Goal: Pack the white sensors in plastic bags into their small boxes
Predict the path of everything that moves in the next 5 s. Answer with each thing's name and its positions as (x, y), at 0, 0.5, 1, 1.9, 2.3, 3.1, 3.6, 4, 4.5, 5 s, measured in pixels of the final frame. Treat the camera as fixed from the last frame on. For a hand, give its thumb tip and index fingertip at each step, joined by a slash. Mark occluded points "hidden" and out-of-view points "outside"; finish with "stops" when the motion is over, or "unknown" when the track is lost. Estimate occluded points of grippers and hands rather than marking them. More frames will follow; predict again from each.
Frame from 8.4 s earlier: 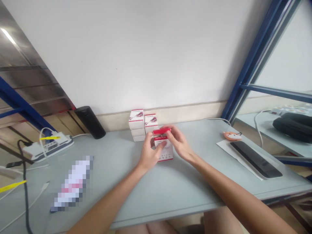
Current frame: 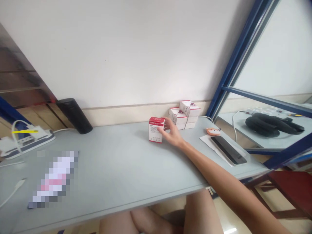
small red and white box: (156, 130) (158, 130) (156, 132) (159, 135) (165, 137) (154, 132) (153, 130) (153, 129) (151, 128) (152, 126)
white sensor with antenna: hidden hidden hidden hidden hidden (156, 133) (154, 130) (153, 130) (151, 128) (152, 125)
right hand: (160, 129)/(162, 119) (161, 128)/(163, 119) (160, 128)/(161, 119) (166, 124)/(167, 130) (173, 114)/(172, 125) (163, 128)/(161, 127) (162, 125)/(160, 125) (182, 114)/(181, 113) (162, 129)/(158, 126) (165, 124)/(162, 124)

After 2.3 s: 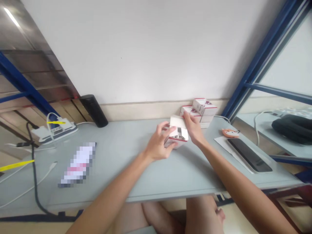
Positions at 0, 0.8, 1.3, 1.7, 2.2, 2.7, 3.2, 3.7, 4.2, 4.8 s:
small red and white box: (176, 135) (166, 129) (164, 127) (164, 126) (162, 126) (163, 123) (163, 124) (167, 125) (166, 125) (160, 122)
white sensor with antenna: hidden (166, 131) (165, 127) (163, 127) (162, 125) (162, 122) (163, 124) (167, 126) (167, 126) (170, 121)
clear plastic bag: hidden hidden hidden hidden hidden hidden hidden (169, 125) (169, 125) (173, 119)
left hand: (174, 144)/(173, 127) (170, 135)/(164, 125) (164, 131)/(165, 125) (165, 132)/(162, 124) (164, 130)/(161, 118) (162, 129)/(159, 117) (163, 130)/(160, 119) (165, 132)/(167, 123) (165, 132)/(166, 122) (155, 127)/(160, 114)
right hand: (186, 111)/(184, 123) (174, 126)/(173, 124) (173, 123)/(171, 123) (195, 112)/(193, 111) (173, 127)/(169, 123) (176, 122)/(172, 121) (198, 114)/(195, 112) (176, 122)/(173, 121) (172, 124)/(172, 124) (181, 118)/(180, 117)

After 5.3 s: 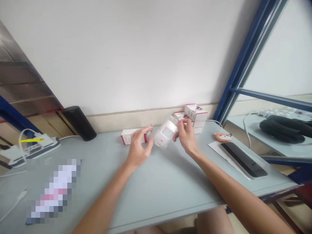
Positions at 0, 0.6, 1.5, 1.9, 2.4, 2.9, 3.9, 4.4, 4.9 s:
white sensor with antenna: (166, 134) (164, 148) (154, 138) (156, 141) (161, 147) (155, 149) (154, 148) (164, 159) (159, 156)
clear plastic bag: (167, 133) (166, 143) (170, 126) (161, 131) stops
left hand: (152, 139)/(153, 128) (161, 140)/(169, 144) (149, 136)/(153, 130) (151, 139)/(156, 133) (156, 140)/(166, 143) (152, 142)/(161, 146) (152, 140)/(158, 142) (148, 147)/(153, 148) (92, 139)/(81, 141)
right hand: (179, 120)/(180, 123) (171, 125)/(172, 129) (177, 126)/(175, 125) (169, 128)/(165, 129) (204, 107)/(192, 112) (213, 107)/(206, 112) (200, 118)/(210, 115) (220, 113)/(222, 113) (214, 112)/(215, 113)

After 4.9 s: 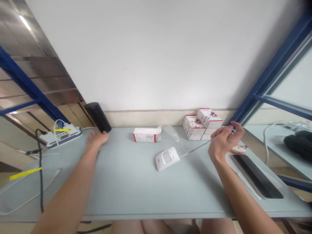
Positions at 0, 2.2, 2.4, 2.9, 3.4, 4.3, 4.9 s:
white sensor with antenna: (167, 159) (163, 161) (163, 162) (173, 151) (168, 147) (167, 150) (167, 151)
left hand: (107, 133)/(98, 132) (87, 129)/(90, 124) (147, 138)/(149, 132) (175, 160)/(174, 143) (171, 153)/(167, 140) (172, 155)/(167, 147) (175, 157)/(168, 150)
right hand: (230, 125)/(232, 125) (223, 125)/(223, 125) (227, 125)/(224, 123) (240, 126)/(235, 123) (189, 138)/(184, 131) (179, 141)/(178, 130) (175, 145)/(169, 143)

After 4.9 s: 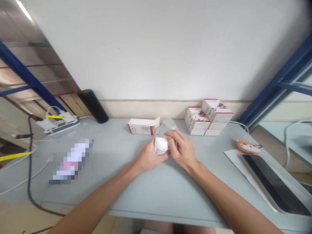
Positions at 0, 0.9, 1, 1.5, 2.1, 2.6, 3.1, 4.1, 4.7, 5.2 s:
white sensor with antenna: (161, 146) (167, 146) (166, 146) (162, 143) (149, 130) (142, 126) (151, 141) (164, 135) (165, 138) (165, 141)
clear plastic bag: (170, 125) (170, 125) (170, 125) (170, 125) (176, 122) (171, 125) (175, 128) (164, 125) (166, 129) (164, 132)
left hand: (170, 152)/(163, 144) (175, 154)/(167, 147) (173, 151)/(168, 144) (158, 135)/(170, 138) (143, 127)/(149, 123) (136, 125)/(138, 115) (149, 132)/(156, 135) (162, 139)/(161, 135) (161, 141)/(161, 129) (162, 142)/(159, 124)
right hand: (170, 138)/(164, 136) (174, 135)/(172, 139) (175, 134)/(174, 138) (172, 130)/(170, 131) (185, 124)/(185, 124) (185, 128)/(183, 125) (191, 126)/(188, 127) (169, 136)/(166, 134) (170, 139)/(168, 139) (170, 133)/(163, 135)

